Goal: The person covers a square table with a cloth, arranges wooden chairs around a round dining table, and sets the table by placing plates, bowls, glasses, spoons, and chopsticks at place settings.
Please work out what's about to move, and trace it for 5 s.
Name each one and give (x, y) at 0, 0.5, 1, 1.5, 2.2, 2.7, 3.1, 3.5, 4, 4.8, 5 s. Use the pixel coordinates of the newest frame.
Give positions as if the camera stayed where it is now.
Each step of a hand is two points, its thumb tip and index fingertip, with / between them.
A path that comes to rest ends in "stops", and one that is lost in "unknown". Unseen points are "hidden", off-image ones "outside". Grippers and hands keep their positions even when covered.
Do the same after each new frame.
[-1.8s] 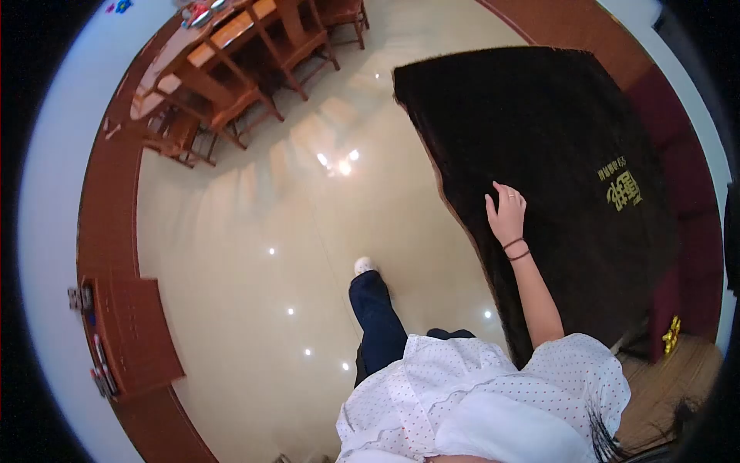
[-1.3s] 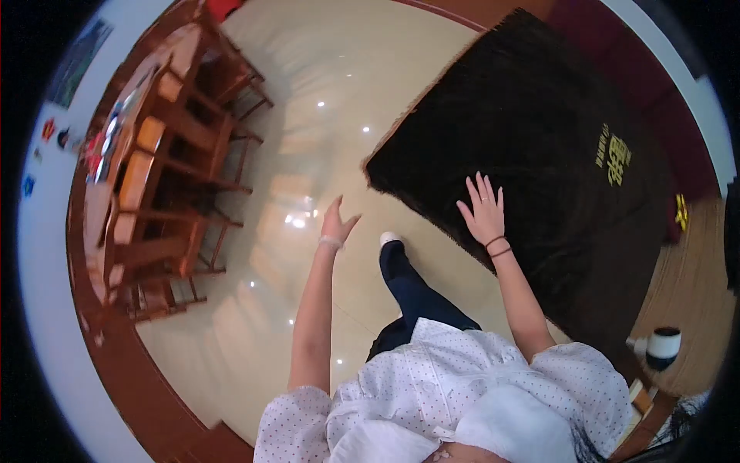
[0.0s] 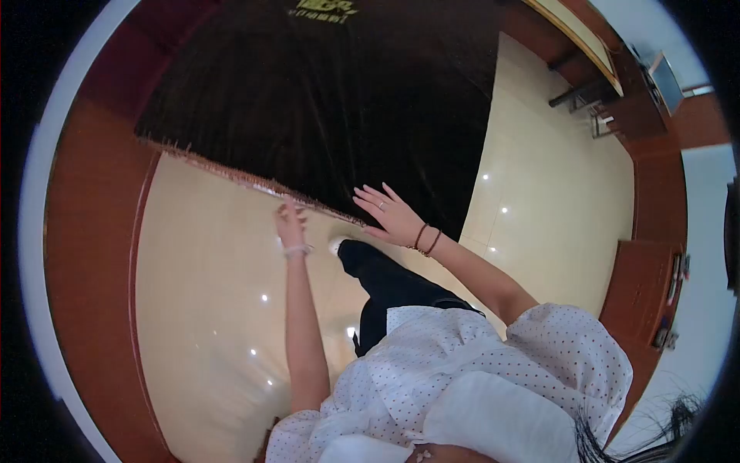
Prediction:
dark brown tablecloth with gold lettering: (347, 93) (336, 87) (267, 74) (266, 60) (264, 41) (270, 33) (275, 34) (285, 46) (252, 27) (257, 37) (277, 43)
left hand: (288, 198)/(289, 204) (269, 228)/(272, 243) (153, 166)/(162, 169) (144, 161)/(147, 164) (150, 111)/(143, 105) (162, 122)/(156, 103) (166, 130)/(168, 106) (148, 122)/(150, 122) (169, 137)/(179, 150) (167, 103)/(170, 84) (186, 100)/(187, 79)
right hand: (365, 229)/(358, 198) (368, 232)/(367, 202) (262, 156)/(271, 132) (299, 158)/(317, 140) (362, 155)/(388, 151) (376, 143)/(403, 146) (381, 158)/(413, 161) (317, 94)/(333, 87) (219, 89)/(234, 71) (298, 158)/(319, 139) (352, 177)/(375, 161)

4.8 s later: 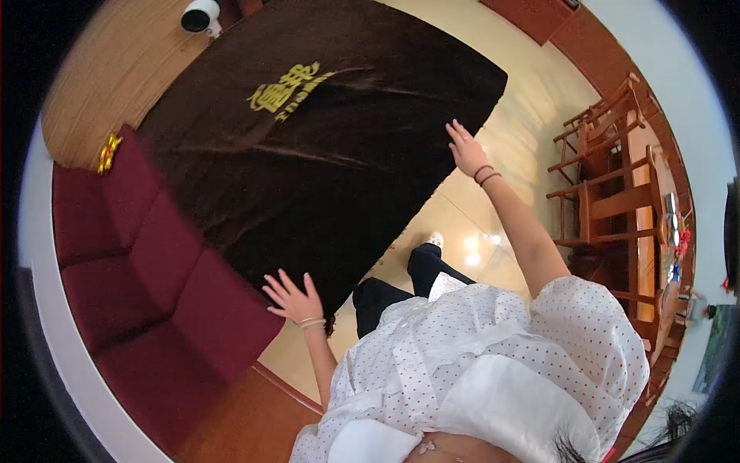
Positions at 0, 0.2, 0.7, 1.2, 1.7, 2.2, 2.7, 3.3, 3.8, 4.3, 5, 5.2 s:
dark brown tablecloth with gold lettering: (318, 139) (340, 125) (398, 85) (391, 57) (378, 47) (374, 30) (332, 12) (294, 15) (280, 79) (270, 96) (240, 93) (239, 95)
left hand: (305, 277)/(279, 272) (333, 238)/(304, 234) (369, 193)/(346, 188) (454, 66)/(437, 54) (462, 58)/(445, 48) (446, 46)/(434, 40) outside/(345, 1) unknown
right hand: (451, 144)/(447, 125) (466, 125)/(462, 108) (486, 89)/(481, 82) (497, 75)/(492, 63) (490, 65)/(480, 60) (439, 25)/(429, 23) outside outside (281, 11)/(281, 12) (216, 44)/(218, 45) (130, 164)/(137, 168) (132, 168)/(135, 172)

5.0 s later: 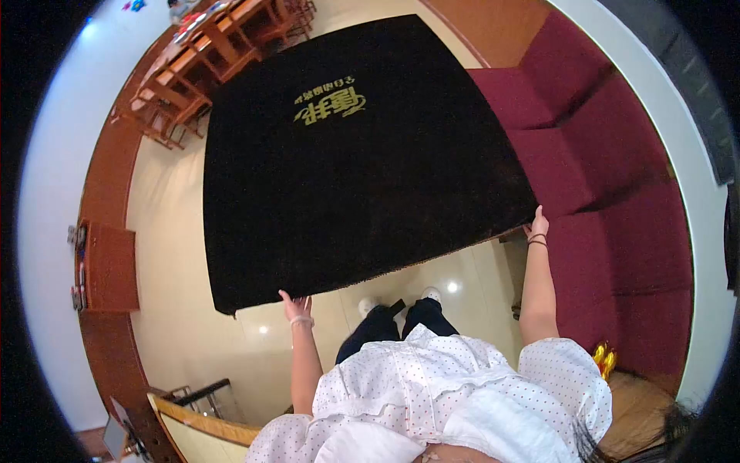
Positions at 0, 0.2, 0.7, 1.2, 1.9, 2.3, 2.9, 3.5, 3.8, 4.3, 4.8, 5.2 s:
dark brown tablecloth with gold lettering: (353, 162) (354, 156) (350, 158) (358, 152) (371, 154) (349, 158) (300, 174) (281, 174) (351, 177) (255, 145) (256, 104) (260, 71)
left hand: (279, 289)/(292, 291) (282, 289)/(291, 292) (282, 296)/(290, 301) (282, 294)/(291, 300) (266, 311)/(270, 312) (221, 305)/(231, 308) (212, 299)/(224, 296) (216, 287)/(217, 285) (208, 286)/(217, 284) (175, 255)/(179, 260) (190, 120)/(193, 118) (224, 78)/(230, 74)
right hand: (540, 202)/(534, 210) (540, 205)/(538, 209) (548, 212)/(545, 216) (545, 216)/(544, 219) (545, 211)/(549, 215) (531, 197)/(525, 204) (391, 244)/(408, 249) (388, 248)/(395, 248) (428, 245)/(439, 261) (240, 203)/(254, 197) (225, 190)/(232, 192) (243, 97)/(248, 96)

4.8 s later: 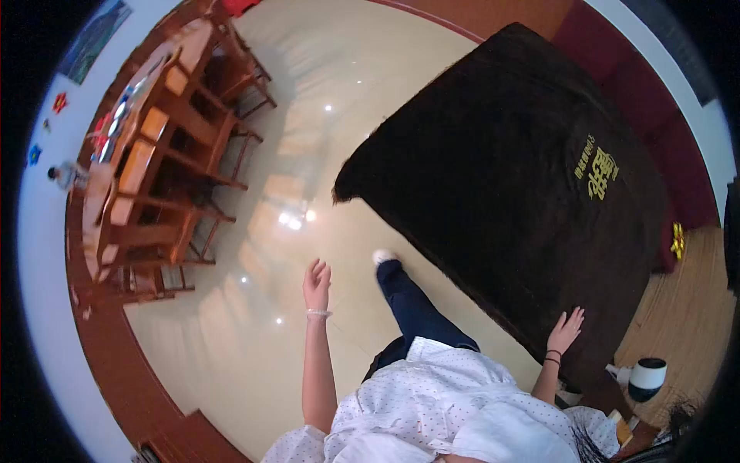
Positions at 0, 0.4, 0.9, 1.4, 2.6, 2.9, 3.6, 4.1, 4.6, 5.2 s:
dark brown tablecloth with gold lettering: (526, 191) (504, 130) (495, 100) (504, 131) (547, 155) (539, 154) (549, 167) (572, 115) (571, 130) (565, 142)
left hand: (328, 269)/(319, 261) (361, 156)/(354, 145) (335, 145)/(344, 147) (426, 90)/(428, 97) (473, 68)/(469, 70) (469, 72)/(466, 73) (475, 62)/(475, 69) (526, 34)/(524, 38) (522, 35)/(515, 40) (515, 46)/(512, 51)
right hand: (566, 315)/(579, 308) (502, 186)/(520, 184) (402, 102)/(421, 91) (391, 171)/(409, 179) (355, 196)/(367, 192) (360, 187)/(367, 182) (345, 191)/(347, 201) (502, 64)/(502, 67) (520, 56)/(527, 63) (508, 49)/(516, 54)

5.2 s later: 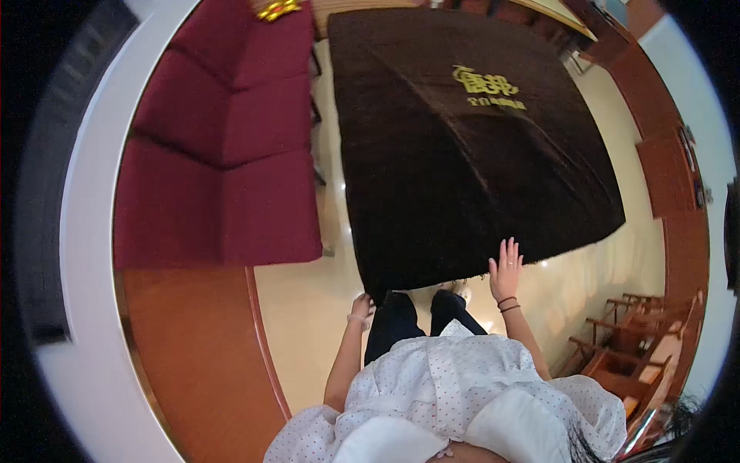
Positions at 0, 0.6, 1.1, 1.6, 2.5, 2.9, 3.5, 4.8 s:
dark brown tablecloth with gold lettering: (468, 145) (482, 127) (481, 126) (472, 115) outside stops
left hand: (367, 293)/(371, 292) (365, 264)/(362, 267) (430, 187)/(428, 181) (420, 161)/(411, 147) (434, 176)/(427, 163) (461, 234)/(455, 228) (507, 318)/(506, 315) outside
right hand: (492, 260)/(505, 241) (476, 298)/(477, 299) (448, 375)/(449, 379) (480, 296)/(484, 296) (478, 277)/(482, 276) (421, 371)/(416, 370) (414, 387)/(409, 384) outside

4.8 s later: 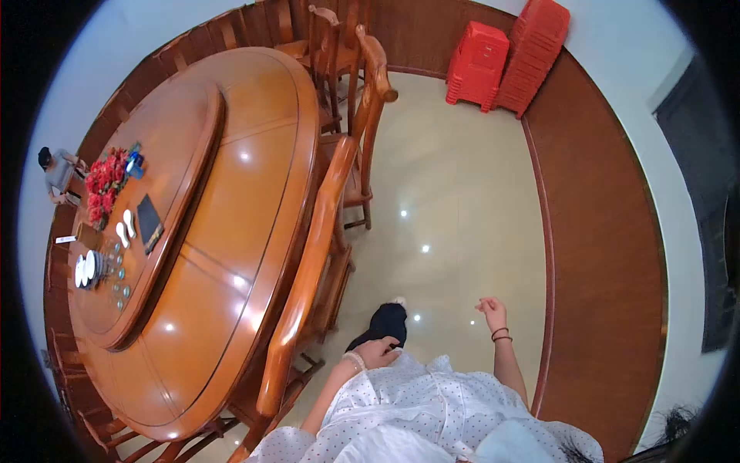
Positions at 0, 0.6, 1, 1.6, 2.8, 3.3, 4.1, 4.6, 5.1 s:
wooden dining chair: (326, 69) (326, 69) (326, 69) (326, 69) (341, 57) (362, 57) (377, 57) (386, 58) (377, 58)
left hand: (398, 352)/(394, 341) (456, 77)/(454, 81) (411, 21)/(417, 25) (354, 18)/(342, 23) (388, 25)/(381, 24) (410, 30)/(405, 28) (417, 35)/(412, 33) (424, 37)/(419, 35) (416, 34)/(411, 32)
right hand: (481, 305)/(480, 305) (520, 208)/(522, 215) (437, 35)/(436, 36) (355, 21)/(354, 27) (337, 2)/(344, 2) (358, 1)/(365, 2) (371, 4)/(378, 4) (377, 6)/(384, 6) (372, 4)/(378, 5)

